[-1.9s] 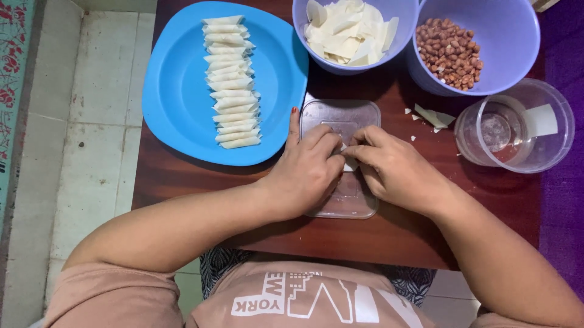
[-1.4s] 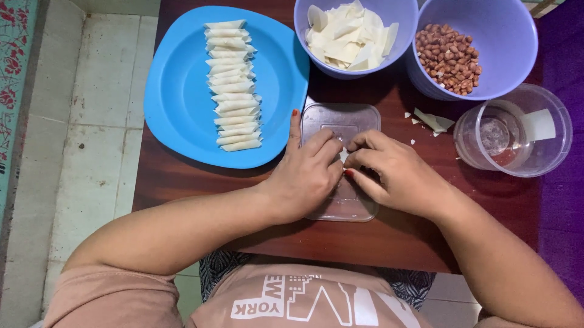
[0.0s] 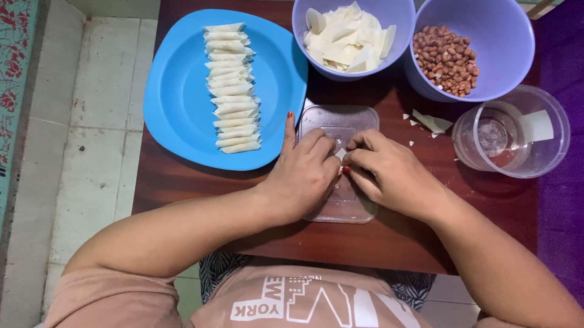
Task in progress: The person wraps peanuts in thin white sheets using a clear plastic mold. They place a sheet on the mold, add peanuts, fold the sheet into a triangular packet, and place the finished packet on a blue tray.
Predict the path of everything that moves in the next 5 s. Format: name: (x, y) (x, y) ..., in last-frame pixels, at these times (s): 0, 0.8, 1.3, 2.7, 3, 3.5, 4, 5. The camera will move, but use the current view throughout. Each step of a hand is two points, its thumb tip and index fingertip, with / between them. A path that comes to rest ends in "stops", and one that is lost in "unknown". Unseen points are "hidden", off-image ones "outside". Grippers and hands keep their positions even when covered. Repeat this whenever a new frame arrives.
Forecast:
left hand: (340, 167)/(331, 161) (336, 164)/(326, 160) (322, 156)/(317, 158) (340, 155)/(337, 156) (344, 155)/(338, 154) (344, 154)/(340, 153) (342, 155)/(340, 151) (329, 150)/(333, 148)
right hand: (351, 174)/(353, 165) (351, 171)/(351, 163) (354, 172)/(350, 162) (361, 163)/(354, 155) (357, 169)/(355, 158) (356, 165)/(356, 154) stops

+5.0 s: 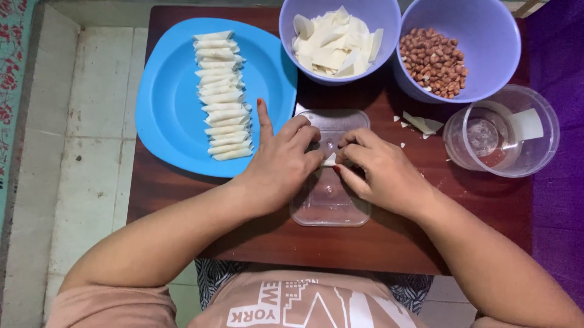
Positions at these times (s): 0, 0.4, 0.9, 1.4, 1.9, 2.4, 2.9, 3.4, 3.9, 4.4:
rolled white sheet packet: (330, 161) (329, 160) (328, 160) (328, 161) (334, 162) (337, 159) (333, 174) (338, 161) (345, 162) (344, 162)
left hand: (316, 154)/(320, 153) (317, 150)/(309, 154) (318, 151)/(309, 159) (318, 148)/(310, 153) (331, 156)/(326, 158) (330, 153)/(320, 156) (324, 178)/(323, 181) (333, 176)/(338, 153) (325, 160)/(334, 156) (330, 163)/(333, 158)

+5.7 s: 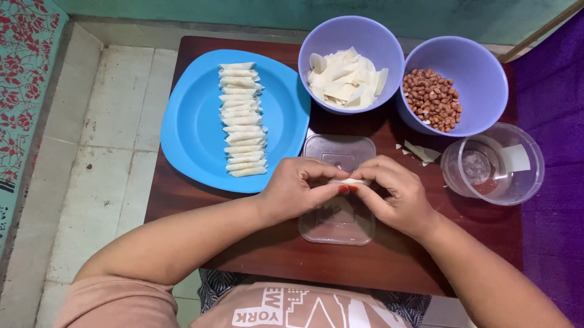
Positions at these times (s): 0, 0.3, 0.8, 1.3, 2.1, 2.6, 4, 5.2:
rolled white sheet packet: (348, 182) (345, 182) (344, 178) (347, 182) (352, 182) (356, 180) (282, 121) hidden
left hand: (341, 190)/(344, 175) (344, 190)/(345, 175) (341, 182)/(348, 163) (339, 179)/(347, 165) (344, 187)/(352, 177) (341, 184)/(348, 178) (271, 127)/(271, 122) (249, 140)/(247, 140)
right hand: (353, 182)/(353, 180) (353, 181)/(352, 179) (352, 184)/(349, 175) (359, 180)/(349, 179) (356, 184)/(351, 180) (355, 183)/(350, 180) (357, 180)/(355, 161) (350, 181)/(346, 168)

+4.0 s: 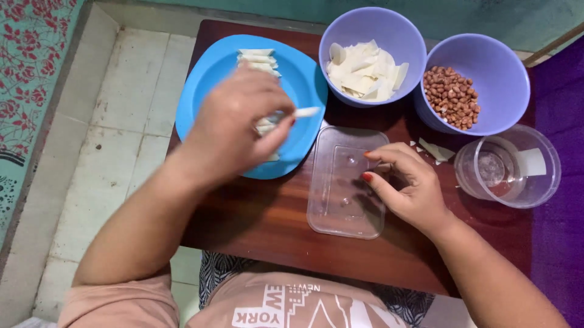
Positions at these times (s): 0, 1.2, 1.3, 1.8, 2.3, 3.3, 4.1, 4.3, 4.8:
left hand: (289, 118)/(290, 113) (261, 131)/(259, 131) (261, 130)/(258, 131) (261, 129)/(257, 129) (260, 123)/(258, 122) (290, 116)/(294, 89) (342, 65)/(342, 65) (350, 61)/(347, 67) (347, 77)/(349, 76)
right hand: (370, 179)/(369, 158) (362, 179)/(359, 165) (362, 179)/(358, 166) (362, 179)/(357, 167) (362, 180)/(359, 171) (355, 196)/(350, 179) (351, 202)/(344, 187) stops

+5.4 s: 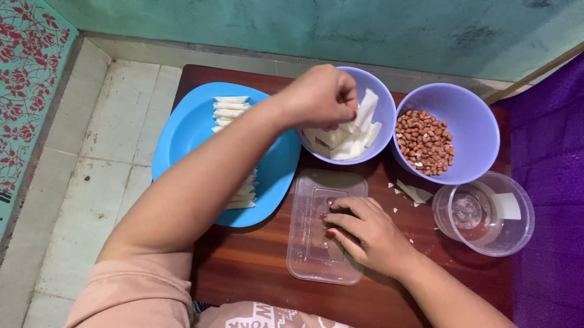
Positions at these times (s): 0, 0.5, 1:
flat thin white sheet: (364, 109) (354, 116) (349, 118)
left hand: (346, 117)/(345, 119) (335, 130)/(337, 126) (335, 122)/(332, 124)

